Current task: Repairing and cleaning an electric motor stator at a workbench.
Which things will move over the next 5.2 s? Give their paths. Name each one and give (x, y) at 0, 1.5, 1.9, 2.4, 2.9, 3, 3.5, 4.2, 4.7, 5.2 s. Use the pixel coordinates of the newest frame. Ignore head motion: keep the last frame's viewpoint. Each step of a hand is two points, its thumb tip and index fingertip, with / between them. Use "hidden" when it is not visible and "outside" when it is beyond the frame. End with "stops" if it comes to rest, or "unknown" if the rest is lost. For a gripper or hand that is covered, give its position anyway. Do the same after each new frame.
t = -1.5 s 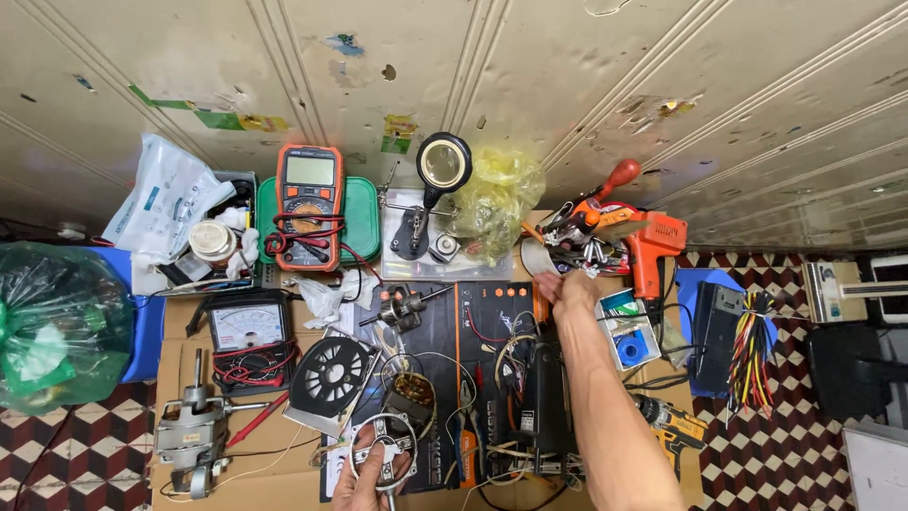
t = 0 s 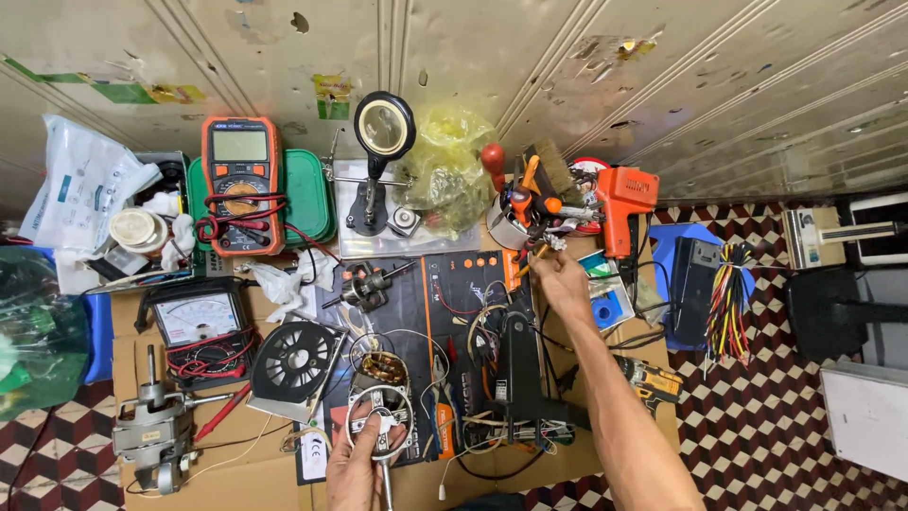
round metal motor end cover: (380, 422) (371, 420) (365, 476) outside (375, 505) (373, 505) (376, 500) (383, 501) (391, 497) (368, 482)
long metal tweezers: (543, 251) (571, 371) outside outside outside outside outside outside outside outside
small piece of white tissue: hidden (381, 421) (376, 483) outside outside outside outside outside outside outside
left hand: (371, 421)/(371, 405) (358, 426)/(361, 403) (353, 483)/(361, 443) outside/(364, 478) outside/(365, 467) outside/(376, 469) outside/(372, 462) outside/(378, 464) outside/(392, 466) (386, 493)/(372, 452)
right hand: (540, 261)/(542, 257) (604, 361)/(587, 360) outside/(483, 482) outside outside outside outside outside outside outside

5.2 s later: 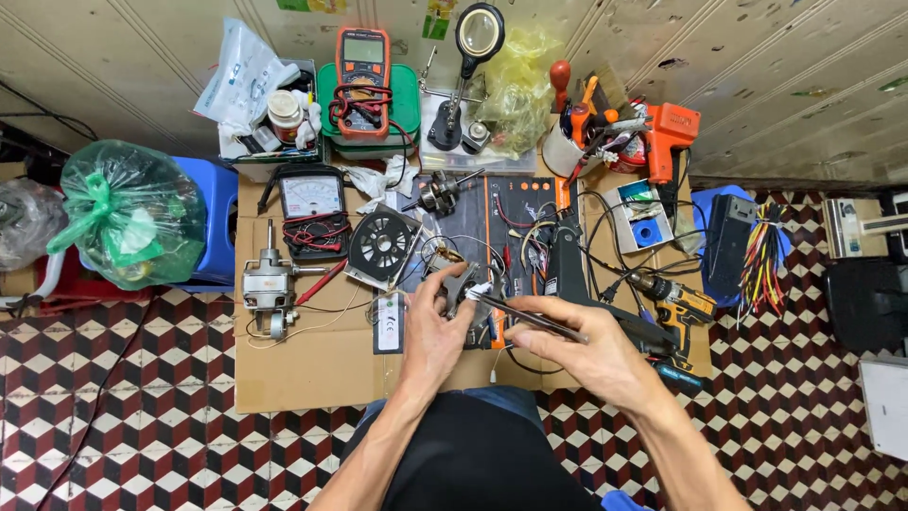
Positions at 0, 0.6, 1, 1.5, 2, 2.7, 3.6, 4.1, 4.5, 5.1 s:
round metal motor end cover: (458, 291) (452, 295) (457, 300) (456, 297) (457, 298) (464, 299) (468, 306) (467, 304) (470, 308) (477, 304)
long metal tweezers: (531, 317) (491, 296) (485, 309) hidden hidden hidden hidden hidden hidden hidden
left hand: (473, 301)/(463, 268) (465, 308)/(457, 274) (469, 312)/(457, 280) (466, 309)/(456, 279) (465, 308)/(455, 276) (472, 316)/(464, 278) (477, 333)/(463, 281) (478, 333)/(461, 285) (480, 340)/(469, 287) (484, 332)/(472, 288)
right hand: (524, 337)/(513, 305) (522, 334)/(490, 294) (495, 319)/(487, 311) (503, 324)/(487, 303) (476, 309)/(474, 318) (479, 309)/(476, 314) (484, 308)/(483, 312) (492, 331)/(483, 314) (486, 309)/(482, 321) (494, 322)/(495, 315)

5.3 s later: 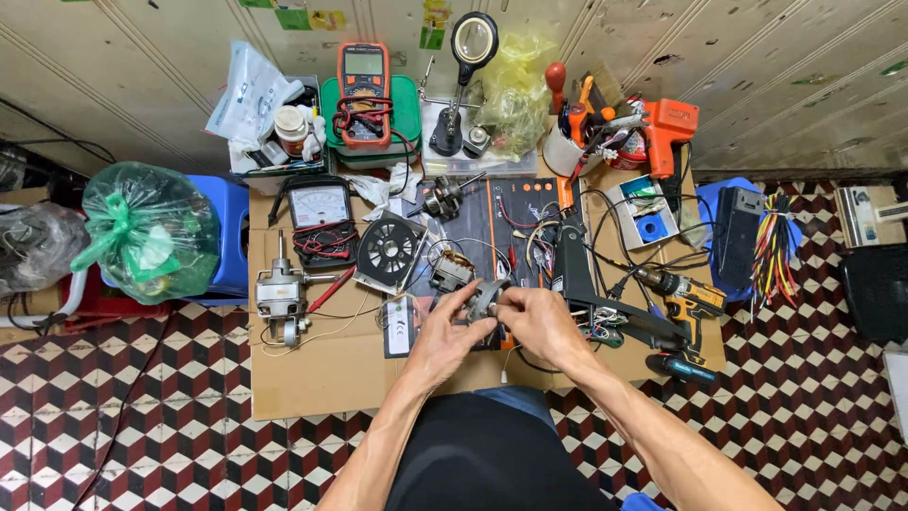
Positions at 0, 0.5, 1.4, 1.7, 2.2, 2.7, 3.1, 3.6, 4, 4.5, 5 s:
round metal motor end cover: (482, 301) (437, 283) (436, 287) (462, 272) (494, 243) (497, 235) stops
long metal tweezers: hidden (533, 326) (532, 320) (560, 319) (581, 275) (560, 286) (536, 304) (545, 305) (552, 304) stops
small piece of white tissue: hidden (503, 299) (505, 288) (535, 288) (562, 248) (538, 259) (518, 273) (500, 272) (504, 276) (500, 274) (500, 295)
left hand: (491, 324)/(477, 283) (420, 301)/(422, 280) (422, 300)/(419, 281) (450, 276)/(444, 265) (488, 247)/(471, 243) (523, 248)/(529, 246) (503, 273)/(507, 262) (486, 281)/(481, 259) (474, 276)/(496, 272) (474, 275)/(485, 268) (485, 285)/(493, 273)
right hand: (503, 310)/(501, 312) (517, 304)/(511, 313) (521, 295)/(516, 304) (552, 293)/(543, 302) (581, 252)/(569, 266) (558, 264)/(546, 284) (531, 287)/(517, 303) (513, 287)/(510, 289) (524, 287)/(520, 285) (529, 294)/(528, 284) (514, 294)/(514, 289)

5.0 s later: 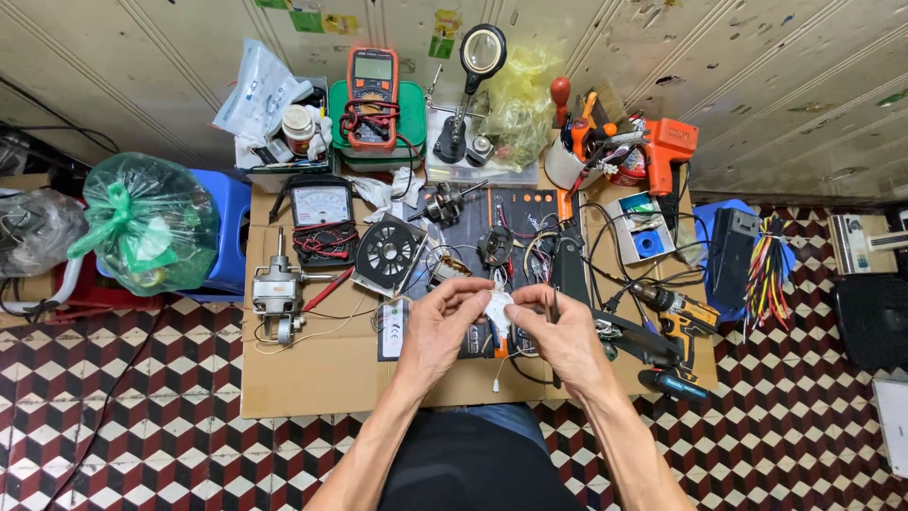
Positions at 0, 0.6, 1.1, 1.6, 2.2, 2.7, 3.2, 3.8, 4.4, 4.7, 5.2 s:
long metal tweezers: (552, 326) (551, 340) (550, 334) (554, 326) (558, 329) (555, 332) (551, 326) (541, 329) (511, 336) stops
small piece of white tissue: (498, 308) (492, 301) (501, 303) (503, 306) (507, 304) (510, 304) (499, 309) (473, 298) stops
left hand: (483, 297)/(491, 286) (486, 305)/(488, 300) (482, 299)/(489, 292) (468, 287)/(494, 290) (489, 304)/(494, 301) (503, 317)/(503, 294) (488, 307)/(494, 304) (465, 296)/(466, 298) (467, 300)/(477, 302) (467, 301)/(474, 302) (463, 301)/(468, 301)
right hand: (512, 308)/(512, 303) (523, 297)/(516, 292) (515, 301)/(515, 301) (521, 311)/(514, 303) (521, 307)/(517, 298) (519, 316)/(512, 306) (522, 311)/(526, 304) (542, 316)/(524, 336) (500, 341)/(504, 320) stops

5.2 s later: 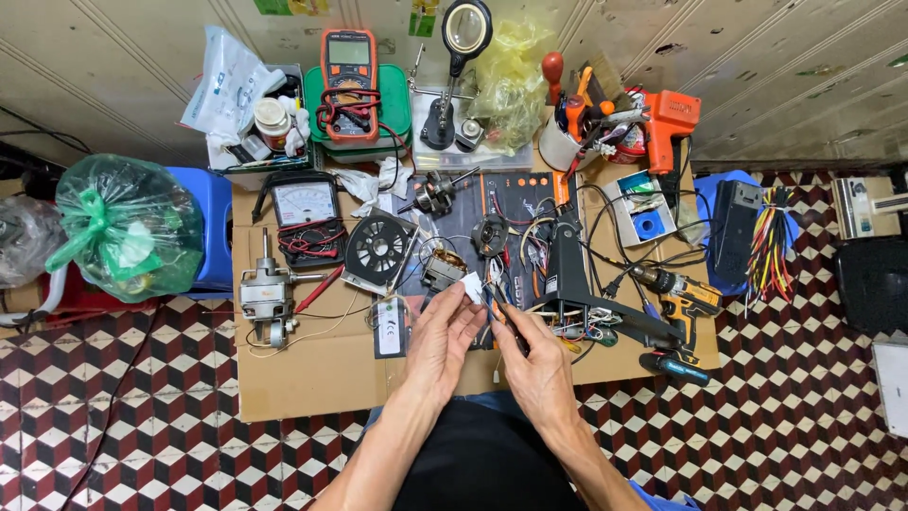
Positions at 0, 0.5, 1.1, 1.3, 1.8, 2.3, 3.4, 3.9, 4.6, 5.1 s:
long metal tweezers: (509, 325) (508, 323) (503, 332) (500, 353) (507, 478) outside hidden hidden hidden hidden
small piece of white tissue: (472, 287) (478, 289) (472, 309) (468, 332) (469, 484) outside hidden hidden hidden hidden
left hand: (456, 291)/(461, 290) (458, 291)/(465, 289) (459, 312)/(478, 304) (457, 336)/(471, 328) (460, 496)/(464, 476) outside unknown
right hand: (498, 327)/(502, 304) (493, 326)/(495, 305) (499, 339)/(488, 331) (498, 358)/(482, 357) (505, 478)/(497, 490) outside unknown

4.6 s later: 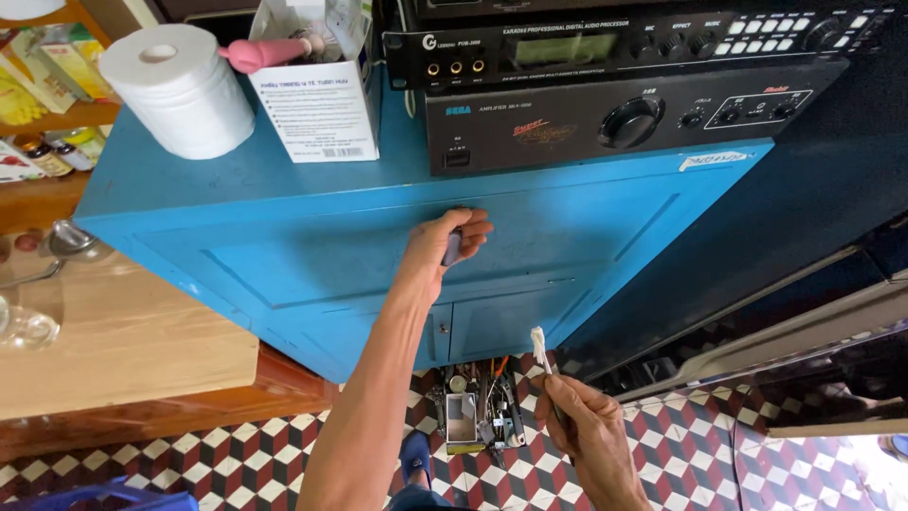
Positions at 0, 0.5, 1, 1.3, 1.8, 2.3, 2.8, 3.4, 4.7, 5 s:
long metal tweezers: (552, 383) (552, 382) (505, 412) (501, 407) (500, 419) (483, 418) (539, 440) outside hidden hidden
small piece of white tissue: (539, 343) (535, 343) (485, 375) (484, 373) (482, 386) (463, 384) (522, 407) (472, 481) hidden hidden
blue drop-down cabinet door: (447, 248) (477, 278) (461, 366) (459, 372) (459, 372) (459, 372) (459, 372) (459, 372) hidden hidden
cabinet key with dark fob: (453, 243) (477, 313) hidden hidden hidden hidden hidden hidden hidden hidden
clear plastic bottle with yellow cap: hidden (336, 242) (336, 242) (336, 242) (331, 280) (325, 319) (304, 329) outside hidden hidden
small oil bottle with white nozzle: hidden (274, 260) (274, 260) (274, 260) (274, 260) (274, 260) (268, 275) outside hidden hidden
left hand: (465, 212)/(480, 217) (443, 330)/(435, 334) (453, 457)/(449, 468) (423, 428)/(417, 442) (340, 256)/(332, 253) (315, 306)/(290, 311) (284, 289)/(260, 289) (273, 428)/(251, 422) unknown
right hand: (558, 377)/(535, 396) (553, 376)/(534, 378) (508, 402)/(492, 411) (502, 399)/(488, 408) (500, 411)/(488, 420) (482, 406)/(471, 416) (537, 435)/(526, 440) (497, 510)/outside unknown

